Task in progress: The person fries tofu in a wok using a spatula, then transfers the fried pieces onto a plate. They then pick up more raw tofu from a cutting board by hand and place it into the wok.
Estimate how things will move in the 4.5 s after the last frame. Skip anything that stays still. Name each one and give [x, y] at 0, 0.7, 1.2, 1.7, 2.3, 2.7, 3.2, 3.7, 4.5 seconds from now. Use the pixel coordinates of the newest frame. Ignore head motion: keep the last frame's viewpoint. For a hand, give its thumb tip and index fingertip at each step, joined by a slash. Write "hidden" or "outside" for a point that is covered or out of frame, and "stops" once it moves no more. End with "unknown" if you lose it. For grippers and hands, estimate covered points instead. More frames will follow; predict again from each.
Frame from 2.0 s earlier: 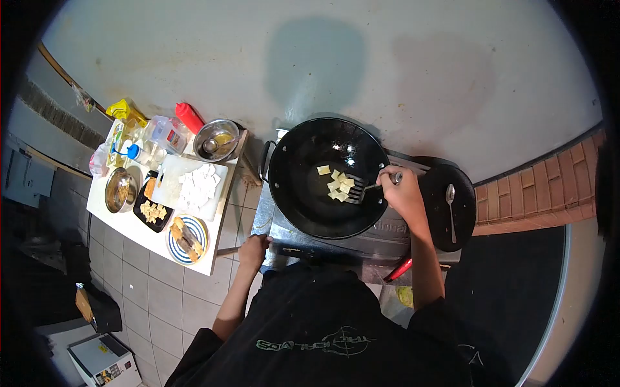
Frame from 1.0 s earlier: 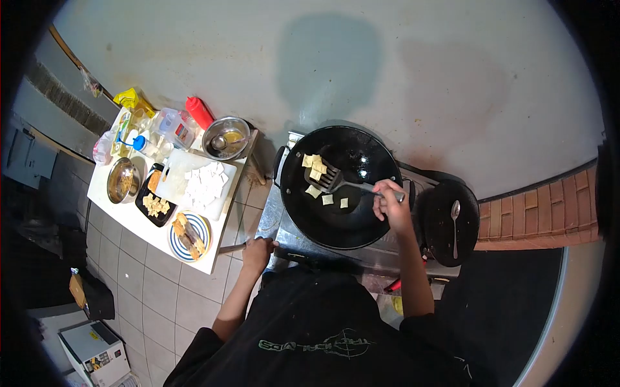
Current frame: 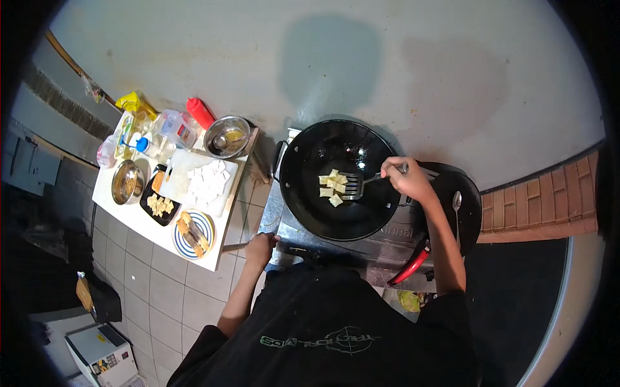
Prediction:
slotted spatula with gray handle: [373, 179] [350, 181] [387, 189] [357, 186] [351, 179] [380, 189] [387, 187] [353, 182] [390, 183]
bunch of fried tofu pieces: [333, 185] [308, 172] [351, 197] [320, 179] [315, 167] [340, 186] [358, 200] [314, 171] [349, 179]
right hand: [387, 166]/[387, 176] [382, 171]/[376, 181] [402, 167]/[402, 177] [379, 172]/[375, 182] [375, 173]/[364, 175] [406, 178]/[395, 183] [398, 164]/[395, 175] [375, 172]/[366, 178] [415, 172]/[405, 176]

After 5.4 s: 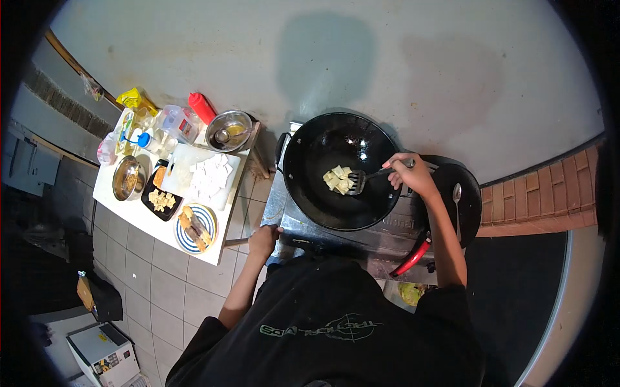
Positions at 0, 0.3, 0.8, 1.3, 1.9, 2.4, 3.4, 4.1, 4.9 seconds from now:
slotted spatula with gray handle: [376, 174] [366, 173] [393, 172] [398, 174] [371, 174] [356, 170] [348, 164] [360, 177] [367, 180]
bunch of fried tofu pieces: [339, 180] [327, 174] [350, 174] [355, 180] [331, 178] [319, 168] [310, 150] [322, 170] [332, 176]
right hand: [392, 160]/[385, 166] [388, 159]/[380, 165] [416, 154]/[409, 162] [417, 156]/[414, 166] [389, 161]/[382, 167] [376, 160]/[368, 164] [374, 161]/[362, 162] [384, 170]/[373, 174] [391, 171]/[380, 175]

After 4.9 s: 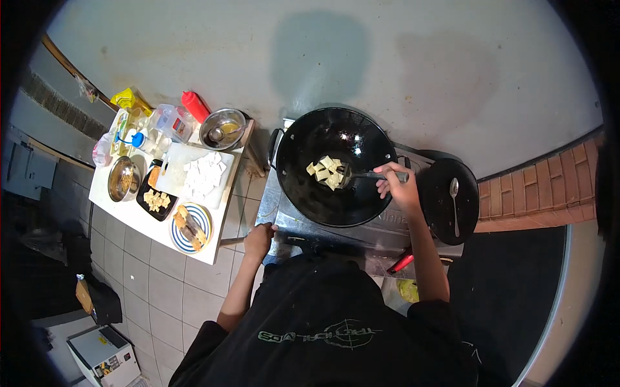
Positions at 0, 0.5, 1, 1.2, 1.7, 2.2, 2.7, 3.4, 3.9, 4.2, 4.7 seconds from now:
slotted spatula with gray handle: [362, 175] [354, 174] [339, 175] [341, 174] [371, 173] [382, 168] [360, 168] [341, 170] [341, 183] [345, 197] [350, 214]
bunch of fried tofu pieces: [326, 171] [314, 170] [296, 172] [299, 172] [332, 172] [351, 175] [325, 169] [301, 162] [302, 171] [308, 182] [316, 192]
right hand: [386, 166]/[375, 169] [382, 164]/[371, 168] [368, 161]/[356, 166] [369, 159]/[357, 166] [397, 160]/[386, 166] [399, 154]/[392, 160] [378, 155]/[371, 162] [368, 163]/[357, 166] [369, 178]/[357, 180] [371, 196]/[360, 198] [370, 224]/[361, 221]

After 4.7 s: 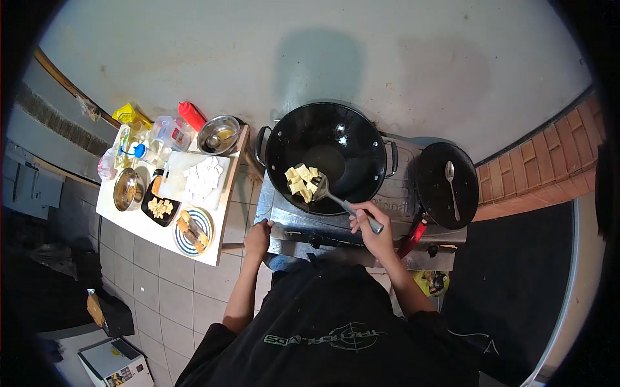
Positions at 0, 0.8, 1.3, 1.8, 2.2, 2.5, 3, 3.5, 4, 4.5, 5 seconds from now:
slotted spatula with gray handle: [338, 200] [343, 211] [344, 212] [337, 211] [331, 210] [326, 214] [326, 217] [330, 218] [331, 217] [329, 212] [321, 209]
bunch of fried tofu pieces: [302, 181] [310, 187] [313, 188] [306, 186] [302, 186] [302, 186] [302, 188] [304, 191] [303, 191] [299, 187] [295, 182]
right hand: [358, 208]/[350, 207] [357, 227]/[354, 221] [359, 229]/[356, 223] [352, 233]/[349, 226] [345, 236]/[343, 228] [337, 241]/[335, 233] [336, 244]/[334, 233] [342, 247]/[338, 235] [345, 243]/[340, 234] [343, 237]/[339, 227] [333, 233]/[330, 225]

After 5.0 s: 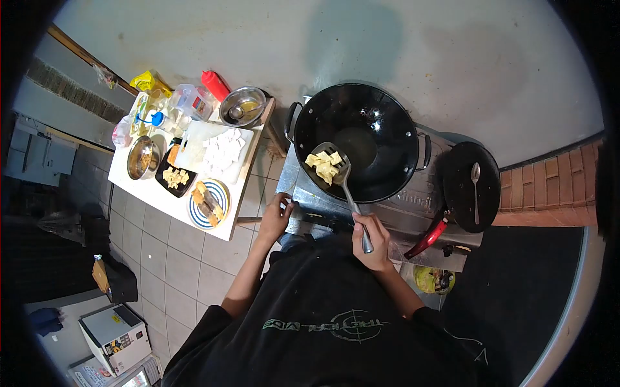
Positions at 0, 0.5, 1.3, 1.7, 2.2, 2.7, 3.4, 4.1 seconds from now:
slotted spatula with gray handle: [349, 196] [356, 201] [357, 199] [356, 198] [357, 198] [352, 186] [343, 179] [344, 171]
bunch of fried tofu pieces: [325, 164] [328, 171] [328, 171] [326, 170] [328, 172] [326, 163] [317, 155] [319, 149]
left hand: [293, 203]/[290, 199] [303, 217]/[295, 199] [306, 223]/[295, 201] [307, 224]/[295, 200] [306, 210]/[300, 192] [303, 201]/[299, 188] [297, 214]/[291, 203] [304, 216]/[298, 207]
right hand: [358, 223]/[357, 214] [367, 227]/[365, 220] [369, 222]/[367, 216] [368, 221]/[366, 215] [370, 217]/[368, 212] [363, 204]/[362, 200] [359, 192]/[353, 188] [358, 181]/[355, 180]

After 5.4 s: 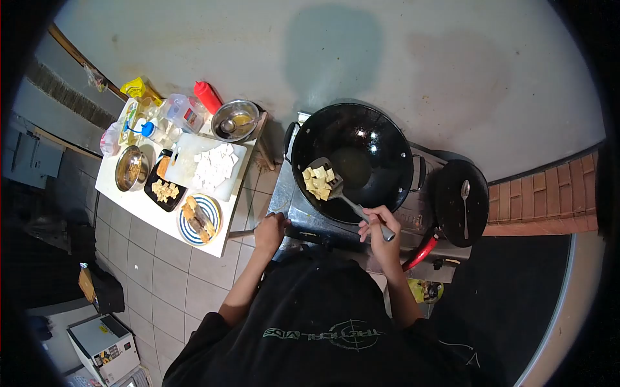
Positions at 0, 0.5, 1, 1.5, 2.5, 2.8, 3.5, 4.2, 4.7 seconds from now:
slotted spatula with gray handle: [350, 203] [343, 197] [341, 196] [344, 192] [343, 197] [345, 202] [347, 206] stops
left hand: [288, 219]/[282, 221] [287, 219]/[283, 219] [288, 220]/[282, 220] [287, 220]/[281, 221] [288, 219]/[281, 222] [285, 204]/[282, 198] [305, 202]/[304, 187] [299, 205]/[295, 196] [305, 198]/[298, 186]
right hand: [371, 212]/[364, 211] [355, 211]/[352, 208] [354, 209]/[351, 206] [360, 202]/[352, 199] [359, 206]/[354, 205] [364, 212]/[358, 211] [367, 215]/[359, 214] [370, 213]/[361, 213] [375, 214]/[365, 214]

